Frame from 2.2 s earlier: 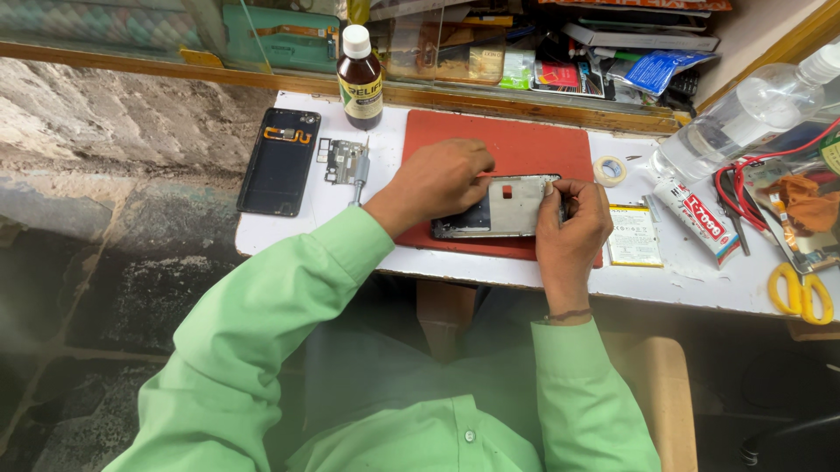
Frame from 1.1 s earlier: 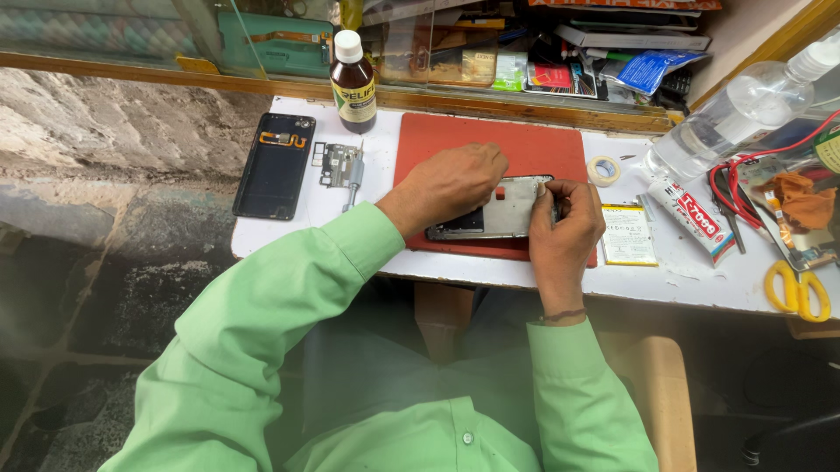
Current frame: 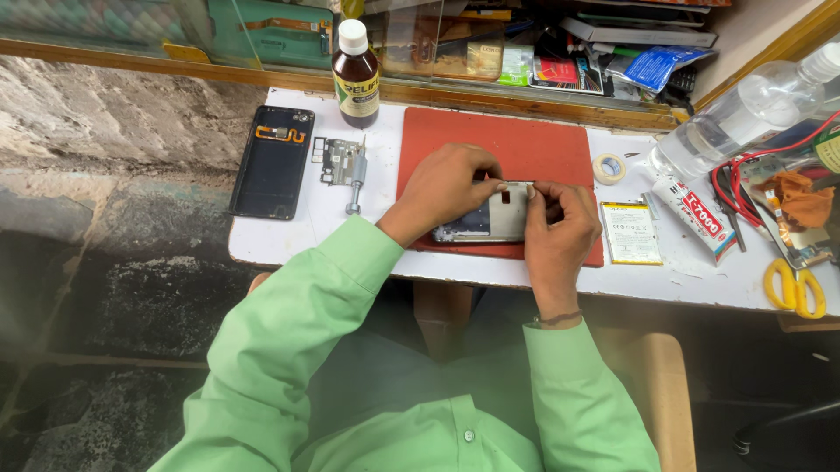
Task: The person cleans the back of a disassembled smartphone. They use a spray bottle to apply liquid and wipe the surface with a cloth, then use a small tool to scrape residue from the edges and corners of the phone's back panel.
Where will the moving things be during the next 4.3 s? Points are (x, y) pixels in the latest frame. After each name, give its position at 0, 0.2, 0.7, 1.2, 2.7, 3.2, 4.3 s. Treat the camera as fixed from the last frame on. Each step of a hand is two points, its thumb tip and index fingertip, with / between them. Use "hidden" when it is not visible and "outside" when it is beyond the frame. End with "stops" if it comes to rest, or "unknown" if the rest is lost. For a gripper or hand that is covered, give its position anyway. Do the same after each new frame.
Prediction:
left hand: (500, 187)/(491, 183) (498, 178)/(495, 174) (498, 189)/(497, 178) (499, 184)/(495, 177) (469, 211)/(486, 185) stops
right hand: (532, 190)/(536, 187) (531, 193)/(533, 188) (532, 194)/(533, 189) (531, 194)/(532, 191) (538, 194)/(542, 192) (531, 194)/(534, 193) (518, 194)/(520, 193)

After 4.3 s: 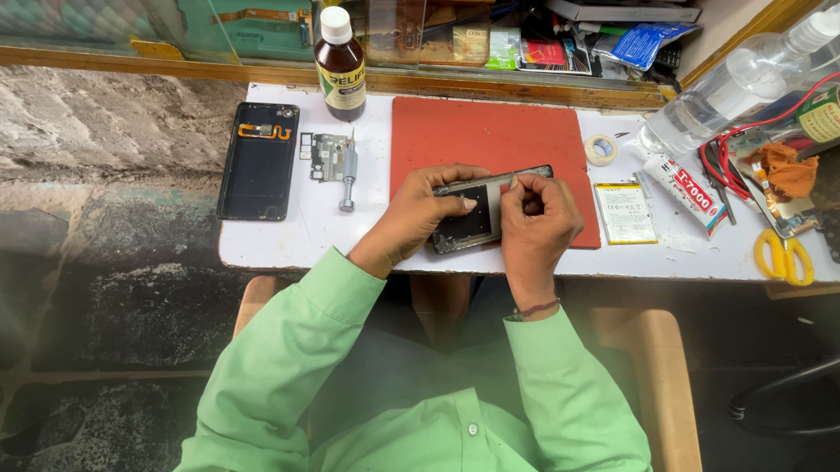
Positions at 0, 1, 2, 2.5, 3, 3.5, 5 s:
left hand: (468, 207)/(487, 179) (468, 207)/(486, 179) (468, 206)/(485, 179) (469, 206)/(487, 178) (467, 205)/(484, 178) (473, 203)/(476, 179) (468, 202)/(469, 150)
right hand: (516, 182)/(518, 181) (515, 183)/(516, 181) (508, 183)/(510, 182) (515, 182)/(517, 181) (521, 180)/(522, 181) (531, 180)/(535, 177) (484, 177)/(489, 182)

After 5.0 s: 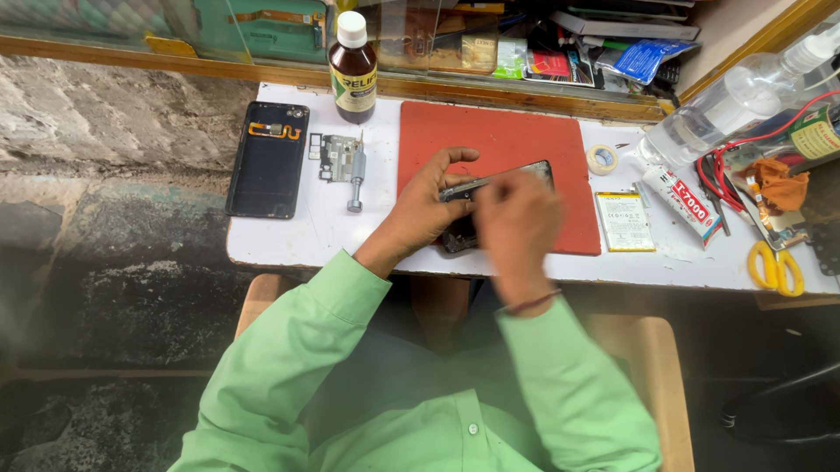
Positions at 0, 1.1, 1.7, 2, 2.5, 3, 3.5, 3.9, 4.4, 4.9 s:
gray and black smartphone frame: (493, 206) (493, 205) (505, 204) (514, 188) (513, 179) (513, 171) stops
left hand: (476, 205)/(477, 155) (472, 207)/(473, 145) (474, 206)/(476, 145) (494, 204)/(501, 170) (478, 88)/(540, 108) (477, 101)/(537, 101) (481, 99)/(533, 95) (478, 104)/(528, 100) stops
right hand: (491, 182)/(496, 187) (484, 180)/(487, 179) (571, 154)/(574, 157) (574, 146)/(575, 145) (551, 119)/(560, 109) (526, 126)/(532, 119) (531, 110)/(534, 106) (530, 109)/(533, 106) (508, 118)/(510, 117) (511, 121)/(514, 120)

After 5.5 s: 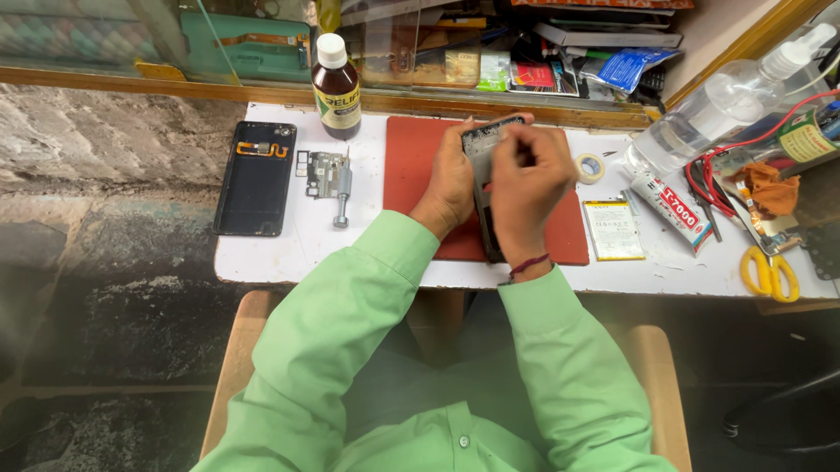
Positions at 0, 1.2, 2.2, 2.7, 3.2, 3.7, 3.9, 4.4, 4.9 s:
left hand: (465, 121)/(514, 121) (469, 116)/(525, 115) (473, 115)/(530, 115) (472, 121)/(526, 122) (471, 116)/(527, 118) stops
right hand: (500, 136)/(503, 135) (494, 138)/(497, 134) (481, 141)/(485, 136) (489, 142)/(493, 137) (492, 140)/(494, 136) (482, 144)/(486, 140) stops

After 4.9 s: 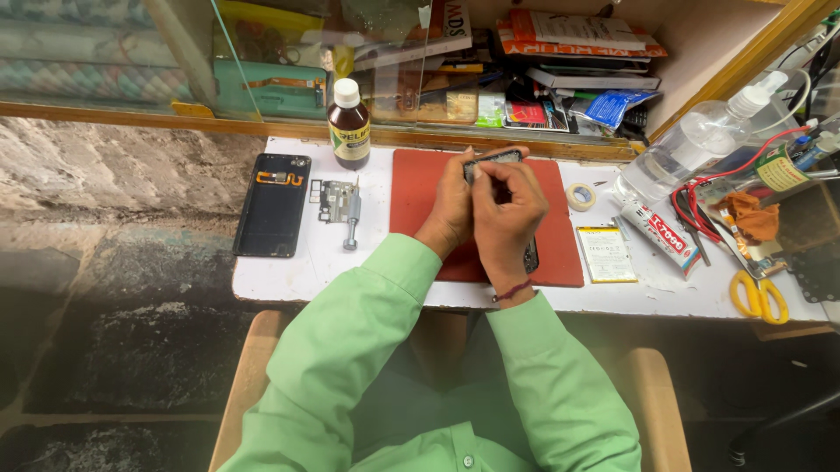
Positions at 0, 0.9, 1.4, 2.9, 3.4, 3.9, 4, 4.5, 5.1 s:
left hand: (467, 144)/(522, 149) (493, 151)/(493, 143) (495, 157)/(493, 152) (474, 135)/(468, 139) (506, 149)/(507, 141) (500, 158)/(495, 153) (500, 152)/(494, 151) (489, 136)/(483, 132) (469, 135)/(509, 146)
right hand: (482, 170)/(484, 168) (536, 176)/(543, 186) (534, 183)/(543, 192) (541, 182)/(545, 192) (537, 185)/(543, 193) (535, 185)/(541, 194) (535, 185)/(542, 193) (540, 187)/(546, 195) (508, 163)/(513, 163)

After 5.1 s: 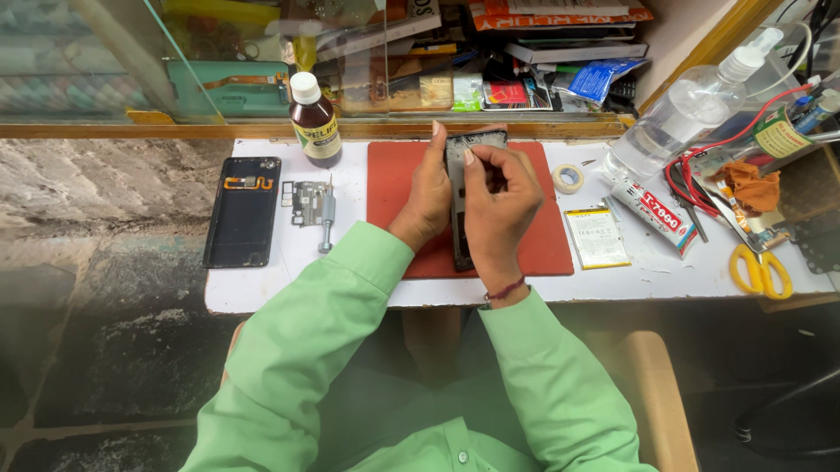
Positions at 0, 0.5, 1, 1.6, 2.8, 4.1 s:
left hand: (432, 126)/(477, 134) (429, 125)/(487, 132) (431, 124)/(490, 129) (431, 128)/(489, 134) (426, 133)/(475, 141) (454, 138)/(454, 129)
right hand: (469, 155)/(475, 154) (464, 153)/(466, 150) (452, 152)/(454, 151) (453, 155)/(455, 152) (471, 156)/(477, 153) (493, 161)/(500, 163)

